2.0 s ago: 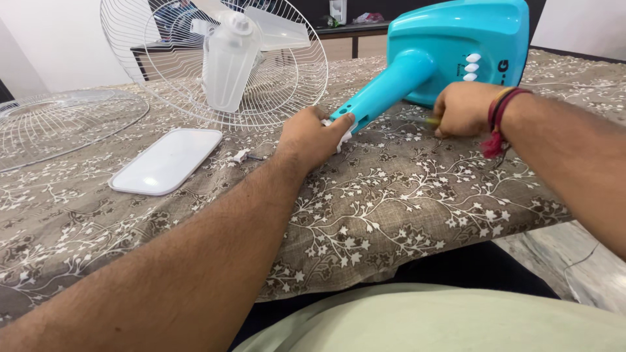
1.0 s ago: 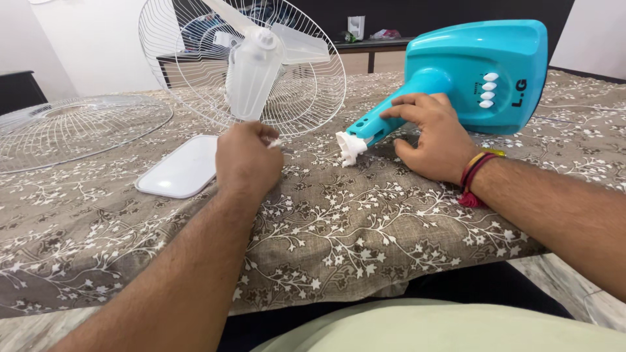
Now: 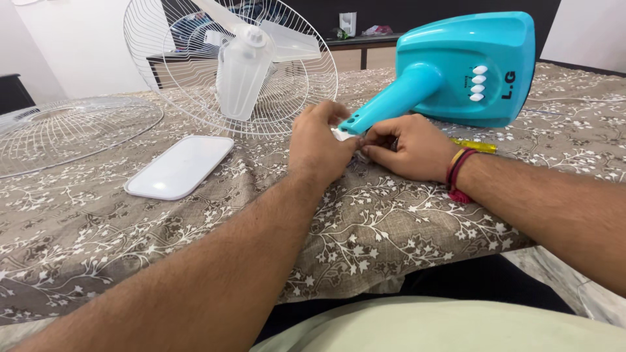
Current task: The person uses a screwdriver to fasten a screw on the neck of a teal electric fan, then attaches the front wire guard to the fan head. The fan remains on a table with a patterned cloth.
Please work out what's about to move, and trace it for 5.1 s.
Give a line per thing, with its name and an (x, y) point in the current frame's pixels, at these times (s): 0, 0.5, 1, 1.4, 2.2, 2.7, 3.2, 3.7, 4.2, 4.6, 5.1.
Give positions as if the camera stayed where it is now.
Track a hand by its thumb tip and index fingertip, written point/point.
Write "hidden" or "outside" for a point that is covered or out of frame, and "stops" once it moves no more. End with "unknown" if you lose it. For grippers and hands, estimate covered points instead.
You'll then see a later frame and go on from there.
teal fan base with neck: (442, 78) (443, 82) (458, 73) (466, 76) (462, 79) (465, 77) (466, 63) (462, 61) (459, 81) stops
white wing screw: (364, 150) (370, 140) (383, 95) (365, 109) (362, 111) (367, 109) (357, 109) (366, 118) stops
left hand: (354, 140)/(343, 114) (356, 141)/(340, 124) (365, 152)/(335, 111) (365, 163)/(354, 123) (365, 159)/(348, 120) (364, 159)/(350, 118) (364, 160)/(348, 122) stops
right hand: (363, 156)/(362, 150) (379, 144)/(379, 145) (386, 98)/(384, 84) (366, 119)/(354, 108) (363, 118)/(364, 106) (385, 107)/(375, 95) (360, 115)/(358, 103) (365, 122)/(352, 118) (367, 113)/(355, 103) (371, 124)/(362, 108) (386, 117)/(375, 106)

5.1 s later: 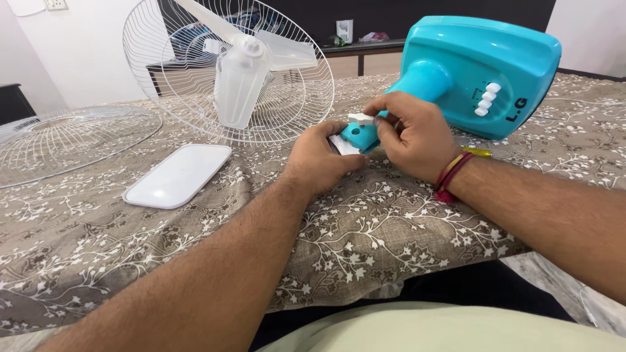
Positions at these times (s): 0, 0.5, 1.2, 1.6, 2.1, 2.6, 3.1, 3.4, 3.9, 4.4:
teal fan base with neck: (452, 83) (455, 78) (459, 55) (456, 48) (455, 72) (460, 65) (458, 64) (458, 58) (460, 44) (459, 55)
right hand: (382, 122)/(371, 112) (350, 125)/(352, 108) (361, 146)/(356, 134) (351, 122)/(356, 120) (352, 121)/(352, 122) (345, 126)/(352, 121) (380, 121)/(343, 125) (359, 125)/(352, 122) (368, 132)/(360, 126) (359, 139)/(351, 127)

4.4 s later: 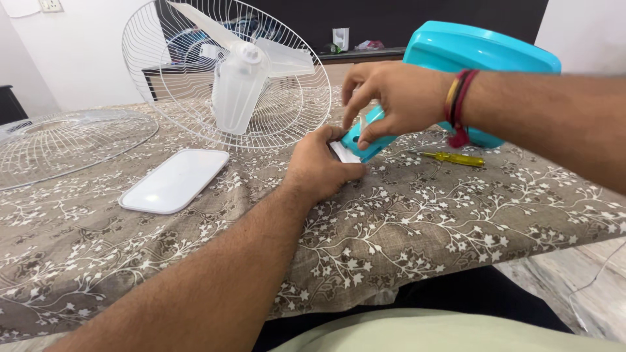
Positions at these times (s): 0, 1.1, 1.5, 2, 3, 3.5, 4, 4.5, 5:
teal fan base with neck: (455, 65) (447, 114) (446, 116) (444, 91) (430, 95) (432, 94) (431, 93) (435, 96) (436, 94)
left hand: (362, 175)/(343, 136) (362, 175)/(343, 138) (362, 173)/(343, 141) (364, 171)/(350, 139) (343, 126)/(346, 125) (346, 136)/(343, 133) (347, 135)/(339, 136) (345, 137)/(333, 133) (361, 128)/(365, 123)
right hand: (357, 146)/(349, 134) (365, 133)/(341, 127) (383, 125)/(347, 139) (350, 125)/(350, 117) (368, 142)/(365, 133) (370, 133)/(364, 110) (367, 136)/(364, 130) (374, 134)/(374, 118) (359, 139)/(360, 116)

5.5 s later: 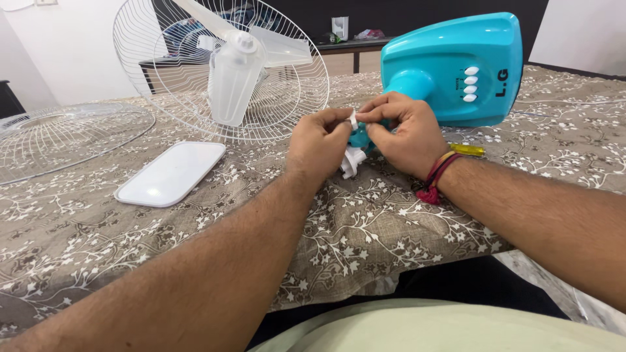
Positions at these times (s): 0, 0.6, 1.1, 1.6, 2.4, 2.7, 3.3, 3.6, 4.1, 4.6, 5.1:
left hand: (348, 122)/(351, 111) (345, 124)/(342, 123) (343, 125)/(332, 117) (341, 123)/(332, 116) (352, 126)/(348, 108) (358, 126)/(352, 114) (369, 147)/(356, 106) (361, 146)/(339, 96) (366, 145)/(345, 124) (367, 144)/(341, 107) (368, 145)/(355, 106)
right hand: (371, 125)/(358, 120) (376, 124)/(357, 118) (378, 123)/(362, 111) (378, 120)/(363, 111) (373, 122)/(361, 114) (377, 130)/(360, 112) (385, 124)/(371, 101) (377, 134)/(362, 95) (369, 112)/(356, 97) (373, 124)/(366, 110) (373, 129)/(367, 118)

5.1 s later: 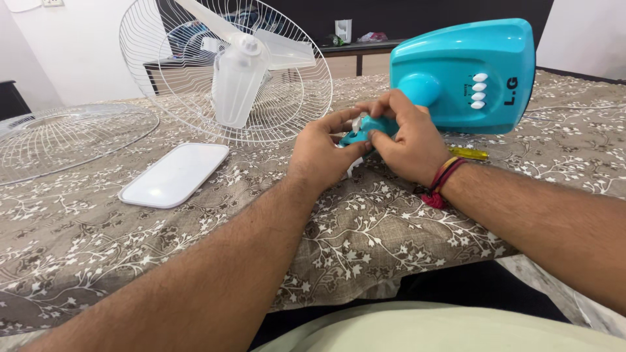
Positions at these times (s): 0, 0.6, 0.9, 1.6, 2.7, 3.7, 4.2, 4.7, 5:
teal fan base with neck: (440, 84) (439, 85) (437, 84) (440, 85) (440, 56) (447, 50) (450, 106) (448, 60) (444, 83)
left hand: (370, 149)/(358, 110) (363, 139)/(359, 109) (365, 141)/(347, 112) (352, 128)/(354, 112) (369, 149)/(354, 146) stops
right hand: (376, 132)/(370, 122) (361, 122)/(363, 118) (364, 123)/(360, 122) (374, 122)/(368, 106) (357, 124)/(345, 123) (346, 132)/(351, 131) (357, 120)/(351, 109) (351, 119)/(362, 115) (360, 117)/(356, 115)

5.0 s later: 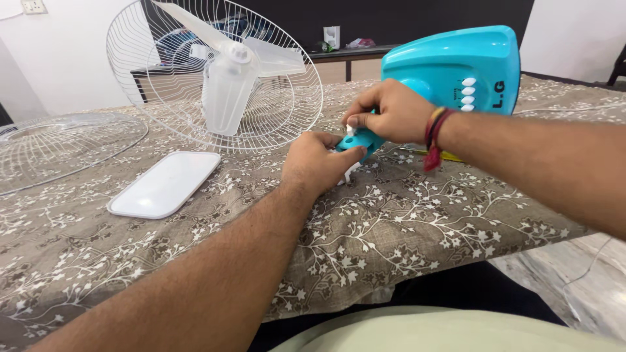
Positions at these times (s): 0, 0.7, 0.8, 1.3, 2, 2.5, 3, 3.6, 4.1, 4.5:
teal fan base with neck: (430, 88) (432, 90) (432, 91) (432, 88) (432, 89) (430, 88) (432, 85) (439, 60) (437, 61) (434, 70)
left hand: (363, 156)/(346, 152) (360, 153)/(347, 121) (361, 152)/(347, 120) (359, 152)/(340, 125) (359, 149)/(348, 122) (358, 153)/(341, 109) (361, 151)/(347, 133) (363, 152)/(346, 145) (363, 153)/(343, 140) (363, 153)/(344, 145)
right hand: (350, 123)/(347, 121) (356, 126)/(351, 114) (354, 130)/(350, 116) (367, 130)/(356, 120) (366, 137)/(358, 126) (367, 128)/(355, 110) (350, 131)/(349, 124) (329, 112)/(349, 114) (345, 122)/(335, 119) (350, 132)/(354, 127)

